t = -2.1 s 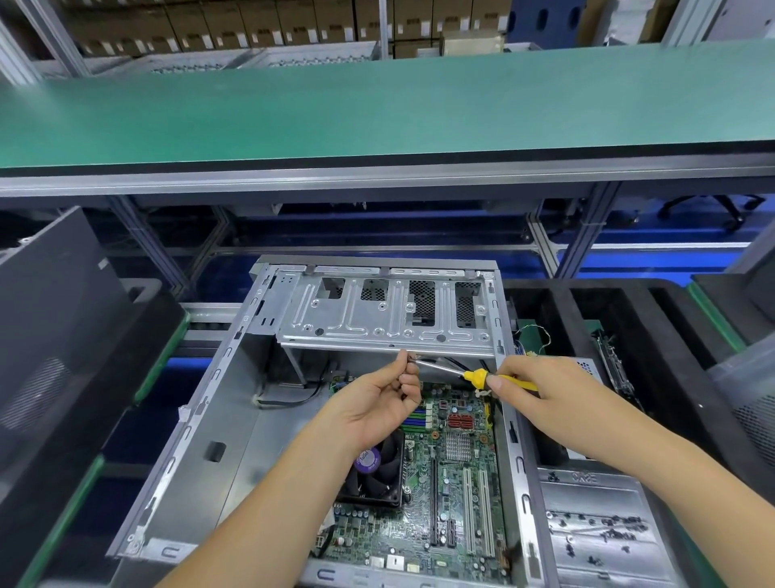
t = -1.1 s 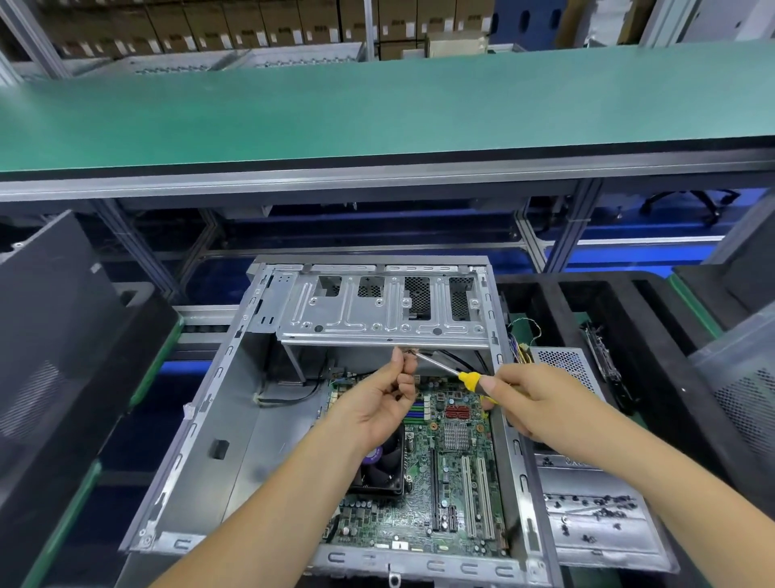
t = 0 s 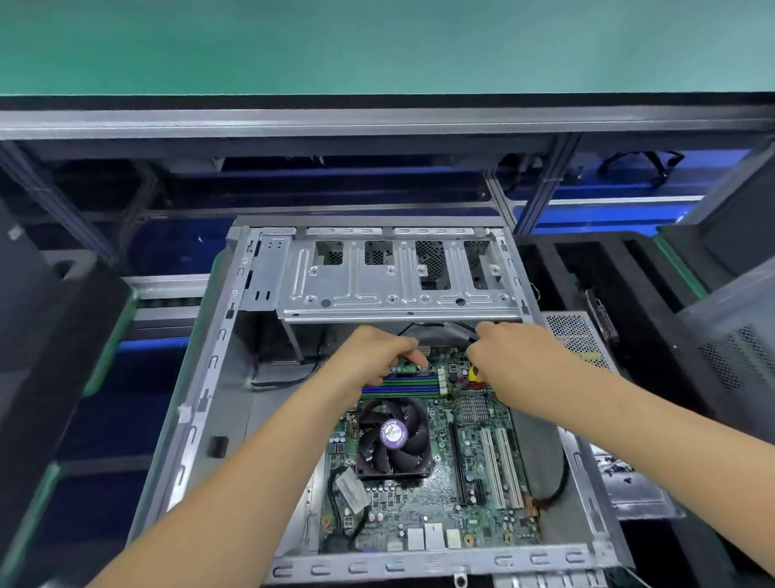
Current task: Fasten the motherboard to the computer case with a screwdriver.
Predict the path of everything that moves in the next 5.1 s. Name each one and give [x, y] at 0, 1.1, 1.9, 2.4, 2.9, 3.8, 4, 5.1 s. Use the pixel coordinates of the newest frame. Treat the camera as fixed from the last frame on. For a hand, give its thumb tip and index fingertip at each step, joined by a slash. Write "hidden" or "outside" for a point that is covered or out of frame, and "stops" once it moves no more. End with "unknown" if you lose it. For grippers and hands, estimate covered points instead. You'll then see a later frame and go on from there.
yellow and black screwdriver: [473, 376] [469, 373] [469, 369] [484, 368] [520, 344] [513, 369] [515, 344] [478, 327]
left hand: [418, 335]/[425, 363] [475, 400]/[464, 373] [478, 383]/[471, 381] [458, 383]/[460, 361] [447, 377]/[451, 370] [446, 384]/[444, 378] [436, 364]/[436, 373] [414, 341]/[426, 341]
right hand: [497, 367]/[482, 366] [474, 364]/[463, 341] [448, 347]/[472, 337] [482, 338]/[506, 336] [533, 311]/[544, 323] [517, 343]/[549, 354] [513, 330]/[544, 342] [493, 311]/[502, 321]

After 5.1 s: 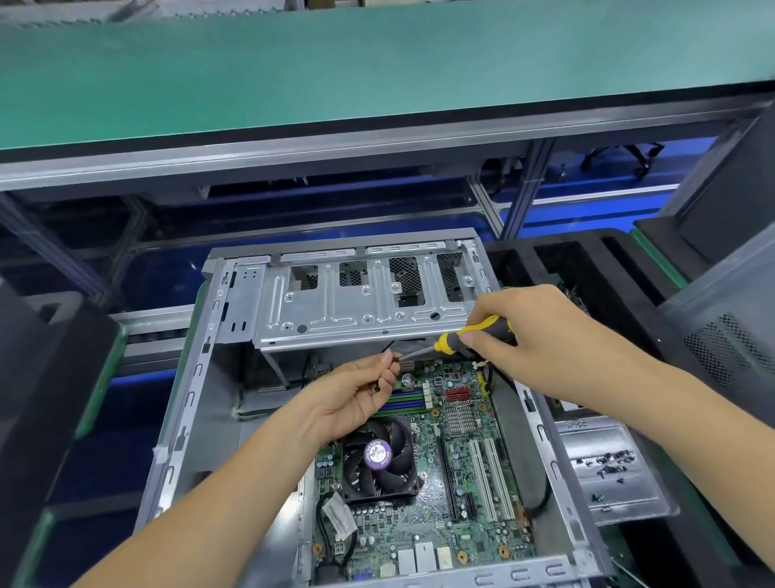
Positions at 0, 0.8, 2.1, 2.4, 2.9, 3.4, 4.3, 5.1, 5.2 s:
yellow and black screwdriver: [446, 343] [452, 336] [459, 384] [455, 386] [455, 388] [452, 389] [446, 383] [441, 379] [441, 378]
left hand: [392, 359]/[404, 359] [393, 351]/[404, 352] [412, 402]/[412, 400] [413, 405]/[413, 402] [413, 405]/[413, 403] [413, 407]/[412, 404] [457, 394]/[453, 393] [468, 388]/[467, 384] [458, 387]/[433, 394]
right hand: [459, 327]/[469, 335] [460, 328]/[471, 325] [468, 371]/[447, 347] [461, 372]/[444, 355] [459, 375]/[445, 358] [454, 376]/[444, 365] [437, 361]/[439, 342] [440, 357]/[463, 361] [464, 367]/[438, 346]

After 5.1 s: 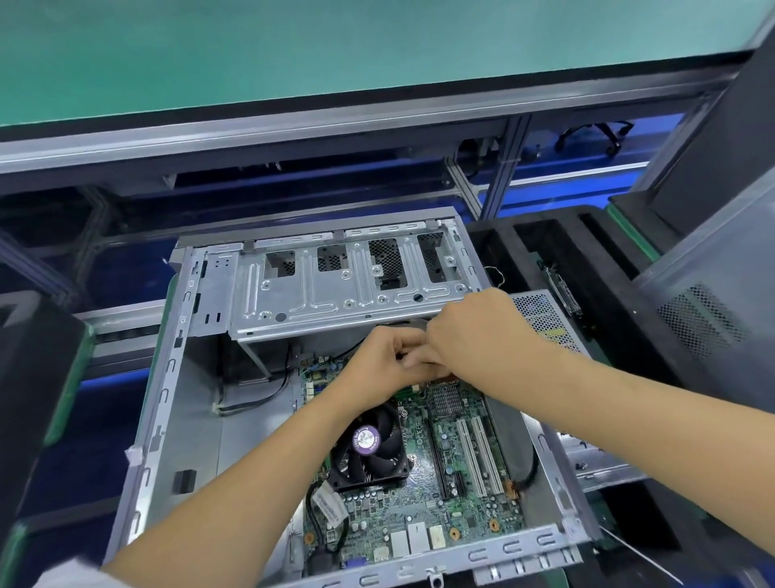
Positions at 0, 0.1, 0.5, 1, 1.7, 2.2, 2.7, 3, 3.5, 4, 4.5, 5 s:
yellow and black screwdriver: [427, 360] [427, 359] [424, 358] [436, 344] [454, 322] [443, 340] [441, 343] [443, 340] [437, 344] [468, 326] [469, 340] [467, 364]
small black screw: hidden hidden hidden hidden hidden [364, 339] [368, 339] [372, 339] [369, 336] [398, 327] hidden hidden
left hand: [454, 368]/[453, 364] [444, 367]/[419, 375] [435, 370]/[422, 375] [448, 366]/[436, 363] [363, 352]/[377, 339] [357, 326]/[360, 357] [367, 335]/[362, 349] [366, 333]/[375, 342] [367, 332]/[381, 330] [355, 321]/[384, 342] [409, 369]/[409, 374] [415, 359]/[414, 365]
right hand: [425, 339]/[448, 341] [449, 347]/[422, 328] [454, 348]/[423, 328] [433, 333]/[421, 325] [445, 316]/[483, 310] [442, 338]/[470, 354] [448, 339]/[468, 354] [448, 337]/[468, 351] [440, 336]/[452, 344] [476, 320]/[481, 329] [457, 309]/[482, 308] [471, 322]/[472, 338]

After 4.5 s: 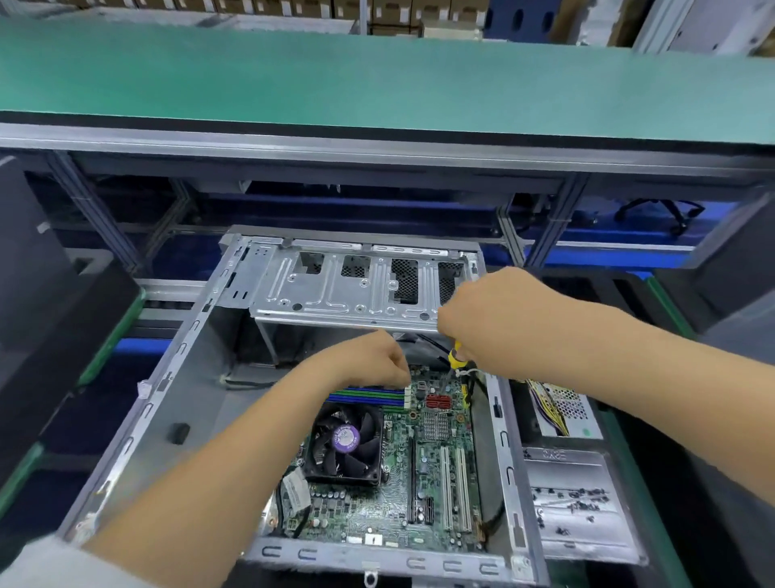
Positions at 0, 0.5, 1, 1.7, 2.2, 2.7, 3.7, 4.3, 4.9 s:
yellow and black screwdriver: [457, 358] [456, 387] [455, 392] hidden hidden hidden hidden [457, 375] hidden
left hand: [403, 383]/[402, 388] [412, 375]/[410, 381] [413, 372]/[408, 379] [460, 405]/[453, 388] [472, 399]/[460, 373] [467, 390]/[449, 379] [461, 387]/[436, 386] [465, 389]/[439, 393] [464, 389]/[443, 386]
right hand: [453, 328]/[473, 328] [469, 348]/[465, 362] [473, 354]/[466, 370] [457, 371]/[451, 364] [461, 369]/[454, 366] [451, 351]/[451, 347] [465, 348]/[446, 339] [463, 360]/[448, 342] [451, 336]/[465, 349]

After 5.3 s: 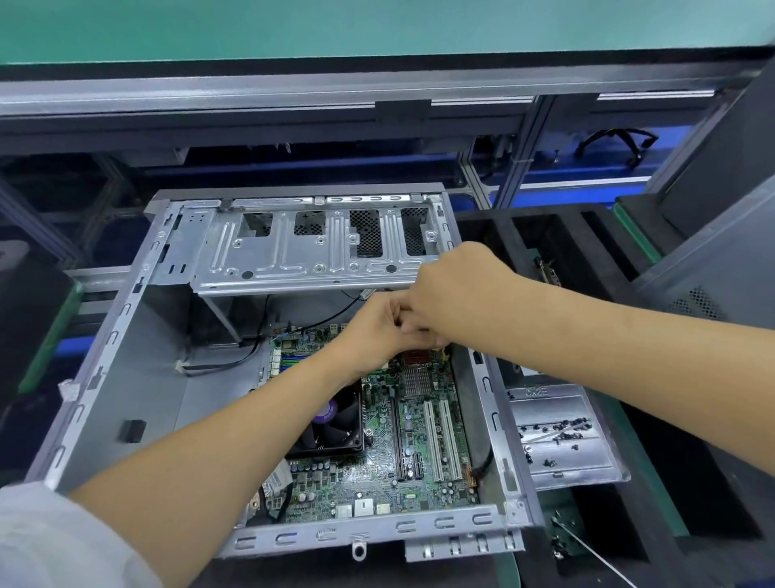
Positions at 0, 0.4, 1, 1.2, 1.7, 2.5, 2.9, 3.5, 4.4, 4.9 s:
yellow and black screwdriver: hidden hidden hidden hidden hidden [429, 332] [402, 340] [357, 353] [350, 345] [356, 342]
left hand: [437, 346]/[434, 347] [445, 345]/[427, 352] [432, 344]/[423, 344] [442, 344]/[434, 347] [440, 343]/[414, 350] [442, 343]/[410, 355] [430, 339]/[401, 345] [344, 341]/[328, 323] [275, 312]/[288, 334] [273, 322]/[290, 316]
right hand: [421, 303]/[441, 305] [435, 309]/[421, 296] [432, 292]/[438, 302] [434, 314]/[423, 299] [439, 312]/[421, 304] [444, 318]/[418, 298] [424, 306]/[428, 312] [367, 343]/[379, 348] [357, 355]/[361, 354] [364, 352]/[369, 353]

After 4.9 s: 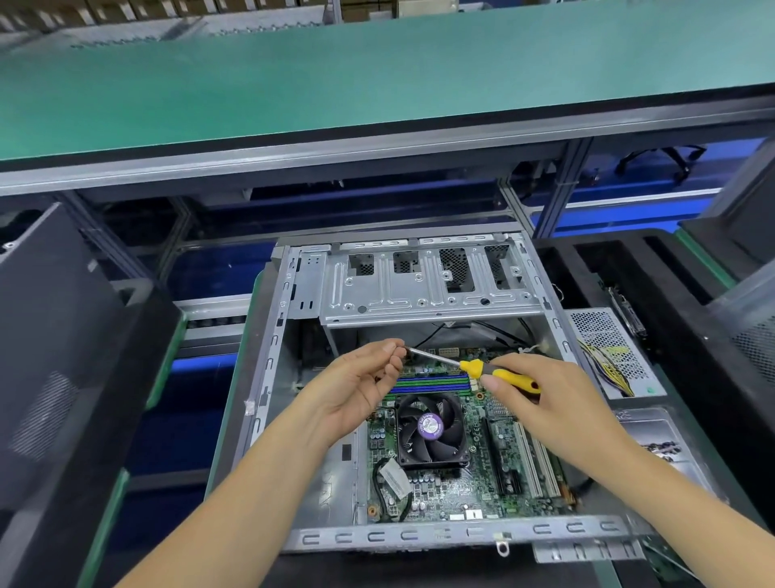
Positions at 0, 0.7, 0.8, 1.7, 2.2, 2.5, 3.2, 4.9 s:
yellow and black screwdriver: [472, 369] [475, 378] [477, 380] [553, 432] [543, 473] [541, 487] [537, 490] hidden
left hand: [396, 350]/[406, 345] [406, 359]/[414, 351] [407, 363]/[415, 356] [469, 318]/[469, 353] [484, 327]/[484, 361] stops
right hand: [484, 377]/[481, 378] [487, 381]/[481, 382] [488, 380]/[481, 386] [543, 432]/[569, 427] [533, 473]/[544, 458] [531, 487]/[538, 469] [525, 489]/[536, 470] unknown

